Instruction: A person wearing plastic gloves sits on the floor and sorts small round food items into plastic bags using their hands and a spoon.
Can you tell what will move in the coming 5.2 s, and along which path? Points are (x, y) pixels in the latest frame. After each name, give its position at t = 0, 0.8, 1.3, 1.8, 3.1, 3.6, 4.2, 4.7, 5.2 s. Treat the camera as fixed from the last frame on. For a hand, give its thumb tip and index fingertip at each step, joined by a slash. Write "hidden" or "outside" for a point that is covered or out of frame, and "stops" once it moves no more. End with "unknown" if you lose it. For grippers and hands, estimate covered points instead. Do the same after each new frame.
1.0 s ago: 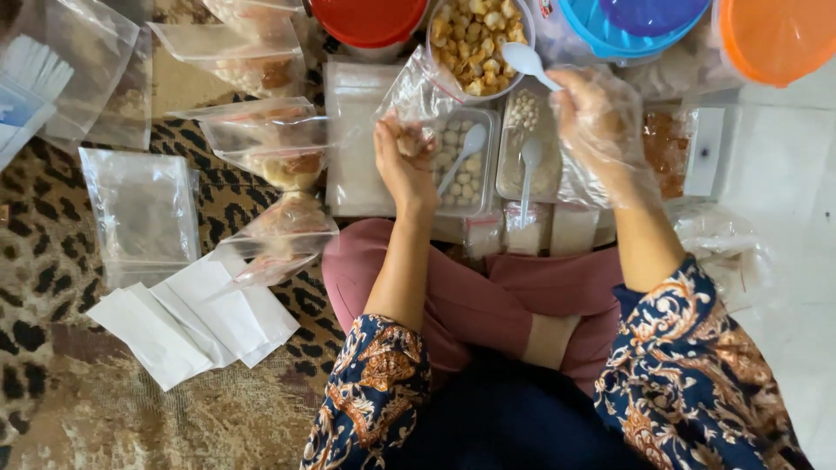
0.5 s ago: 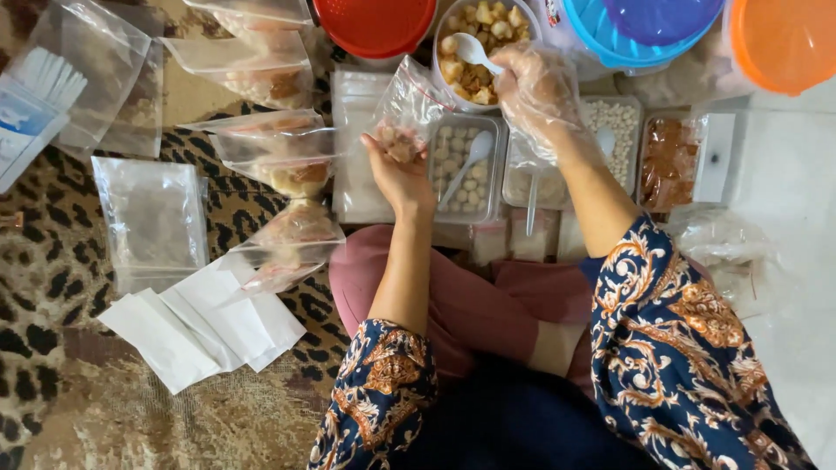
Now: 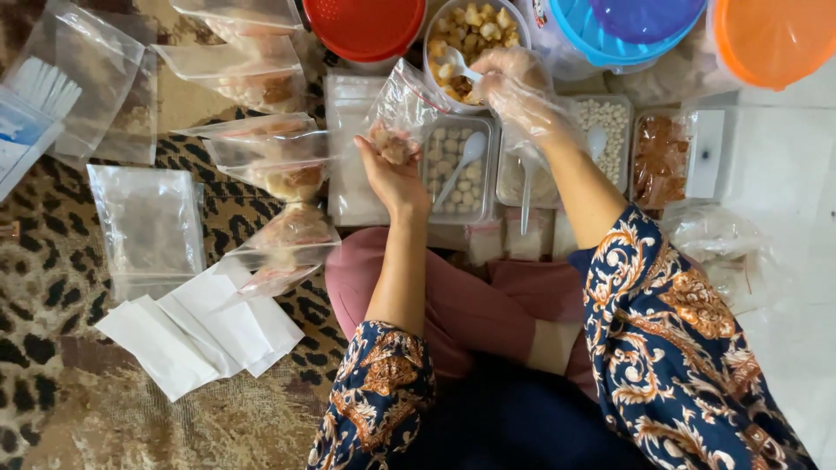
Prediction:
white plastic spoon: (462, 68) (513, 83) (501, 105) (494, 105) (533, 117) (516, 123) (508, 122) (482, 86) (485, 87)
small clear zip bag with red seal: (402, 112) (420, 115) (441, 121) (451, 121) (474, 115) (471, 118) (470, 122) (400, 113) (403, 114)
left hand: (356, 140)/(381, 120) (378, 130)/(400, 130) (399, 126)/(417, 140) (416, 123)/(429, 138) (456, 133)/(462, 117) (463, 135)/(464, 127) (454, 131)/(462, 117) (381, 129)/(391, 121) (393, 128)/(395, 116)
right hand: (486, 83)/(474, 72) (548, 99)/(533, 90) (538, 107)/(518, 107) (534, 105)/(515, 99) (573, 123)/(555, 115) (550, 129)/(538, 122) (554, 123)/(536, 116) (516, 94)/(502, 88) (522, 94)/(504, 89)

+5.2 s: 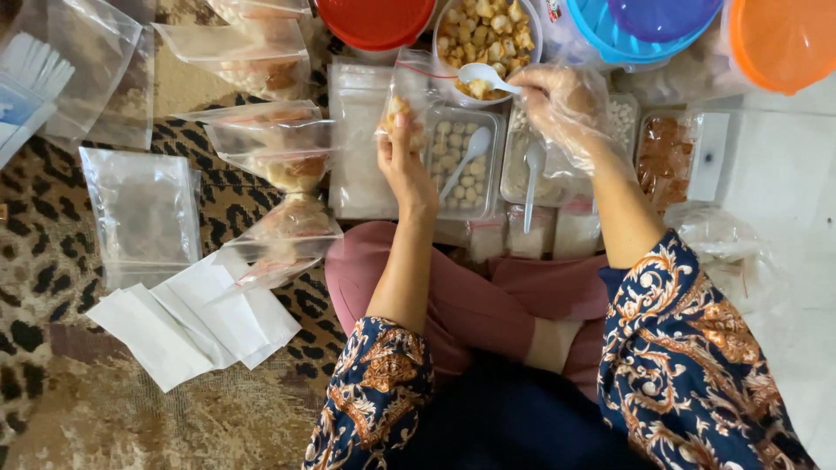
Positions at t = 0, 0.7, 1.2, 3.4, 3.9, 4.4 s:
white plastic spoon: (494, 80) (501, 81) (502, 79) (519, 136) (523, 134) (670, 5)
small clear zip bag with red seal: (410, 104) (414, 104) (415, 104) (489, 126) (488, 122) (451, 103)
left hand: (399, 119)/(401, 107) (399, 117)/(406, 105) (400, 117)/(408, 105) (482, 136)/(492, 120) (467, 131)/(480, 116) (428, 115)/(442, 93)
right hand: (531, 88)/(513, 83) (535, 85)/(521, 82) (534, 90)/(522, 89) (614, 118)/(625, 75) (592, 97)/(572, 120) (648, 50)/(682, 20)

